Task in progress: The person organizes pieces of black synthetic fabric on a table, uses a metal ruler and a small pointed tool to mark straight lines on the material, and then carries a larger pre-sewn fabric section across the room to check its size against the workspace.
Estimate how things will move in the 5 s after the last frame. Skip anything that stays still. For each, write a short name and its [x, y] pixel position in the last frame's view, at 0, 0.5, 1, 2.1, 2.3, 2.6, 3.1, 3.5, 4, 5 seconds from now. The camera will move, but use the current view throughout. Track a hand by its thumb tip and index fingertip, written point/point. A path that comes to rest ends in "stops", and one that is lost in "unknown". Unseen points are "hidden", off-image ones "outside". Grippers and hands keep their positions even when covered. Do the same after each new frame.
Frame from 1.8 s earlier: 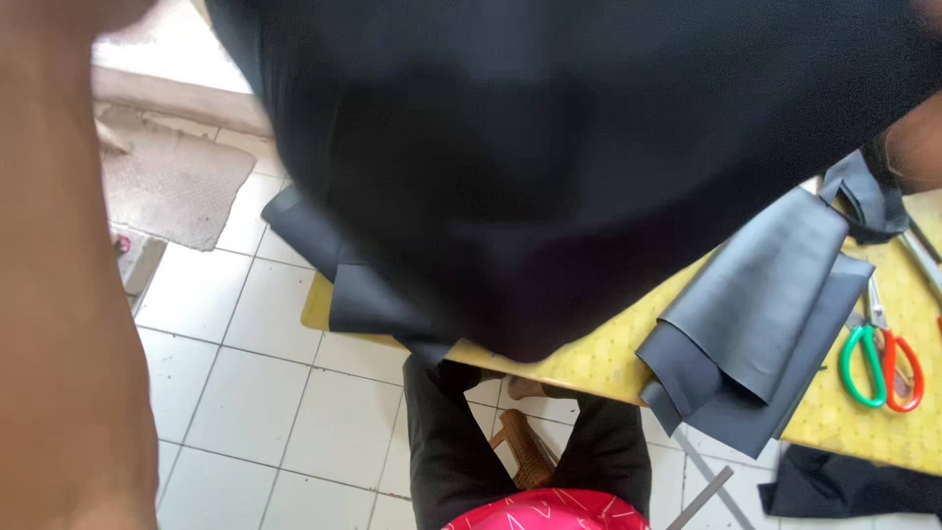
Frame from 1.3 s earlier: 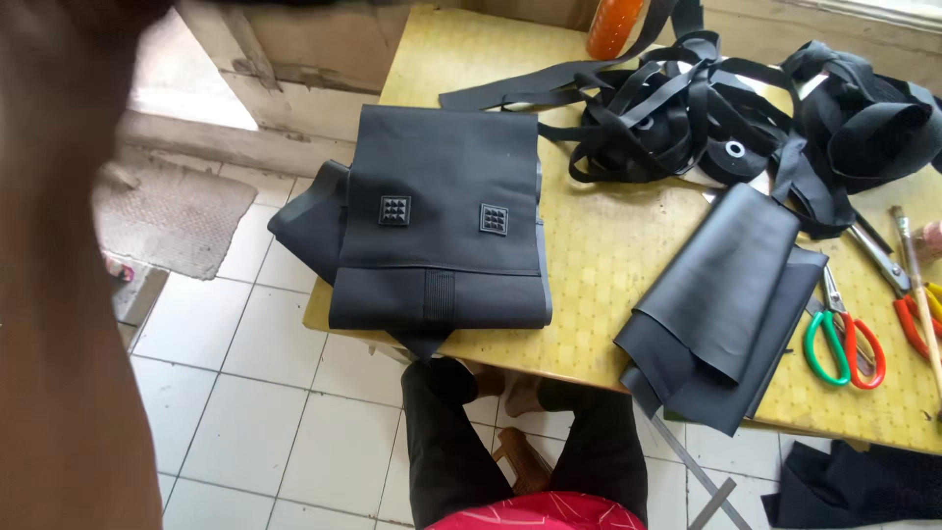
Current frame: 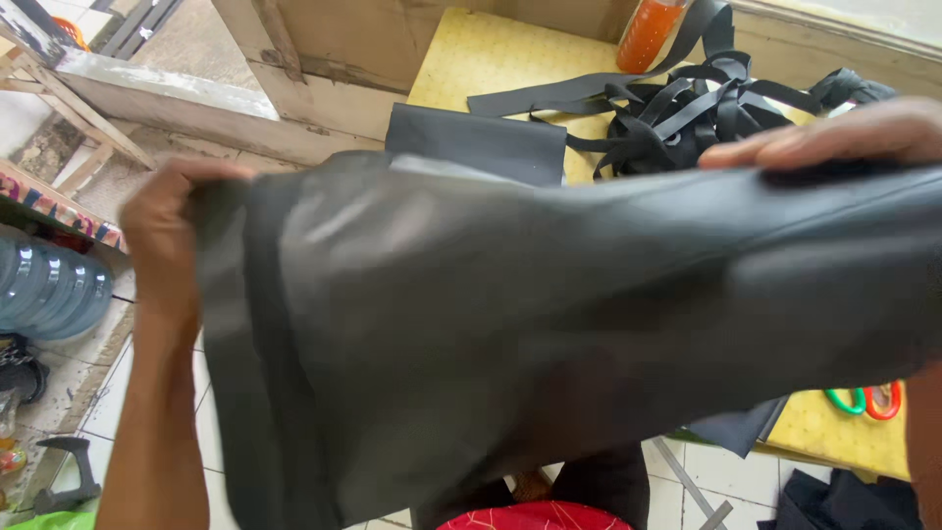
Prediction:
black zippered bag panel with webbing strip: [515, 331] [515, 130] [468, 355] [477, 242] [537, 184] [597, 175] [429, 250] [445, 187] [461, 210] [453, 144]
black bag panel with two square studded patches: [478, 144] [478, 144] [478, 144] [478, 144] [478, 144] [478, 144] [478, 144] [429, 283] [388, 267] [391, 160]
folded black fabric piece: [324, 223] [324, 223] [324, 223] [324, 223] [324, 223] [324, 223] [324, 223] [324, 223] [324, 223] [403, 237]
left hand: [256, 205]/[251, 185] [256, 47]/[260, 41] unknown

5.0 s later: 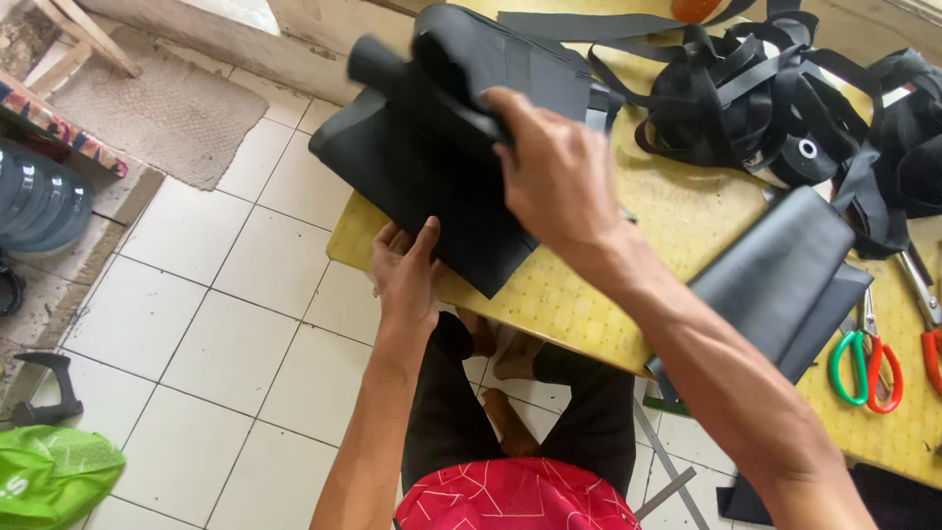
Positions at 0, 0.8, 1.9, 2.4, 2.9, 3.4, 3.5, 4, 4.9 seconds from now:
black zippered bag panel with webbing strip: [493, 81] [470, 163] outside outside [539, 12] stops
black bag panel with two square studded patches: [419, 91] [594, 166] [517, 162] [529, 99] [512, 97] [512, 97] [512, 97] [512, 97] hidden
folded black fabric piece: [419, 184] [339, 212] outside [484, 80] hidden hidden hidden hidden hidden
long black synthetic fabric sheet: [780, 287] [780, 287] [780, 287] [780, 287] [780, 287] [780, 287] [780, 287] [736, 299] [608, 237]
left hand: [430, 225]/[406, 222] [433, 259]/[436, 261] [474, 66]/[436, 39] [509, 46]/[492, 57] [470, 385]/[492, 375] unknown
right hand: [510, 148]/[498, 96] [465, 330]/[443, 284] [622, 29]/[610, 20] [631, 5]/[647, 1] [840, 310]/[857, 284] [795, 379]/[821, 367] [798, 372]/[832, 361] [795, 366]/[814, 345] [751, 342]/[772, 319]

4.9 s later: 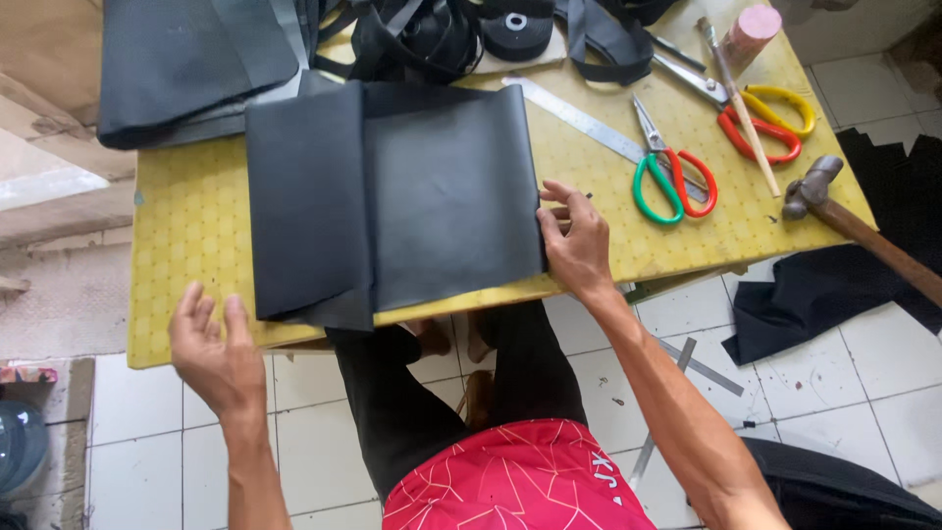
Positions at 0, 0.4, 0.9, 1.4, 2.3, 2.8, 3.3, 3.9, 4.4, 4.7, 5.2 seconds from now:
long black synthetic fabric sheet: [390, 199] [386, 202] [378, 218] [378, 218] [355, 188] [359, 213] [342, 219] [376, 226] [398, 238] [408, 239] [360, 205]
brown woven stool: [477, 400] [495, 421] hidden hidden [483, 390] stops
left hand: [238, 311]/[204, 300] [487, 369]/[496, 360] unknown
right hand: [543, 220]/[545, 189] [537, 222]/[538, 199] [531, 279]/[545, 250] [462, 278]/[471, 238] [427, 314]/[417, 280] [538, 205]/[521, 187] [451, 284]/[456, 293] [566, 253]/[569, 224] [477, 176]/[465, 96] [477, 173]/[476, 132] [479, 169]/[478, 169]

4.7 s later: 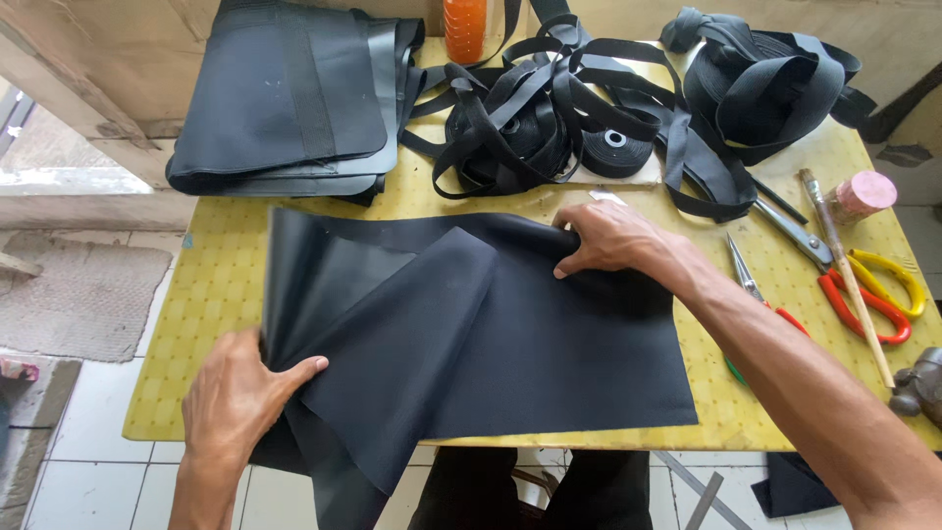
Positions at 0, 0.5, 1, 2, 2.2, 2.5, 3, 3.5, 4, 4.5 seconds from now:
long black synthetic fabric sheet: [464, 331] [435, 304] [423, 254] [432, 270] stops
scissors with green and red handles: [758, 302] [758, 302] [758, 302] [779, 307] [783, 266] [769, 282] stops
thin brass pointed marking tool: [786, 354] [786, 354] [786, 354] hidden hidden hidden [812, 361] [789, 369] [785, 371] [879, 365]
left hand: [323, 364]/[261, 370] [240, 277]/[204, 236] [408, 84]/[373, 84] [388, 352]/[379, 327] [387, 359]/[379, 337] [349, 336]/[347, 323] [346, 329]/[341, 319] [354, 340]/[351, 324] [351, 342]/[341, 325] [345, 341]/[335, 324]
right hand: [558, 283]/[561, 237] [592, 308]/[582, 300] [540, 330]/[558, 287] [741, 355]/[789, 323] [749, 302]/[780, 269] [740, 335]/[741, 309] [775, 390]/[765, 359] [783, 372]/[785, 353] [788, 381]/[797, 379] [869, 369]/[870, 359]

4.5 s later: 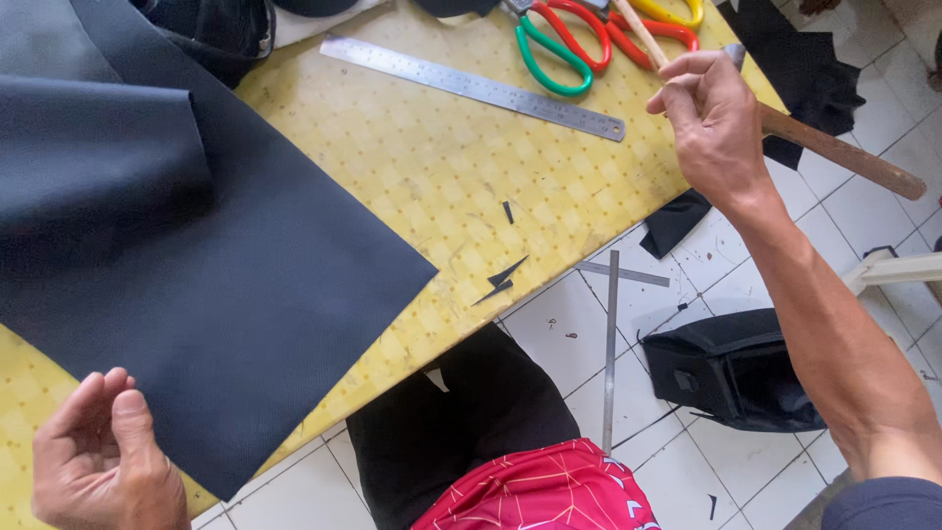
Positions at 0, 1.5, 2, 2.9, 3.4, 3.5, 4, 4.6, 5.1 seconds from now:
metal ruler: [471, 87] [483, 325] [455, 369] [485, 383] [497, 380] [497, 381] [499, 382] [493, 379] [484, 378]
thin brass pointed marking tool: [677, 84] [554, 428] [530, 441] hidden hidden hidden hidden hidden [605, 324]
left hand: [128, 395]/[96, 386] [255, 329]/[230, 305] [413, 336]/[380, 300] [439, 347]/[396, 306] [447, 352]/[411, 318] stops
right hand: [669, 93]/[666, 82] [580, 460]/[567, 452] [569, 470]/[555, 470] [537, 411]/[541, 426] [548, 409]/[554, 424] [548, 409]/[550, 424] [550, 407]/[556, 420] [552, 406]/[558, 421] [628, 369]/[619, 335]

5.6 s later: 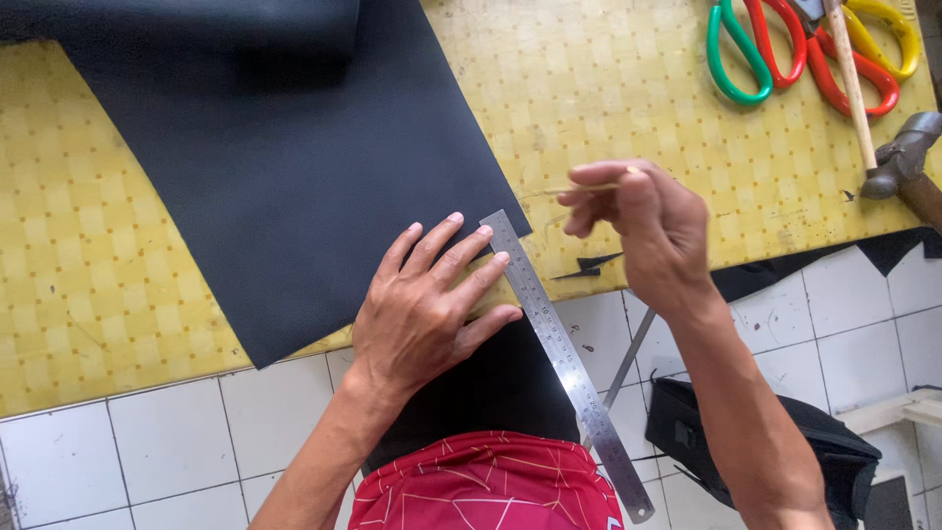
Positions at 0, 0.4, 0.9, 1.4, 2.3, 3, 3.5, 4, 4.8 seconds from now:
thin brass pointed marking tool: [577, 188] [549, 166] [560, 167] [545, 166] [543, 156] [519, 194] [517, 196] [519, 193] [633, 376]
right hand: [629, 188]/[576, 188] [553, 168]/[547, 166] [554, 181]/[559, 175] [551, 177]/[543, 173] [552, 177]/[539, 157] [518, 197]/[516, 196] [515, 201]/[509, 204] [520, 196]/[514, 199] [650, 392]/[633, 386]

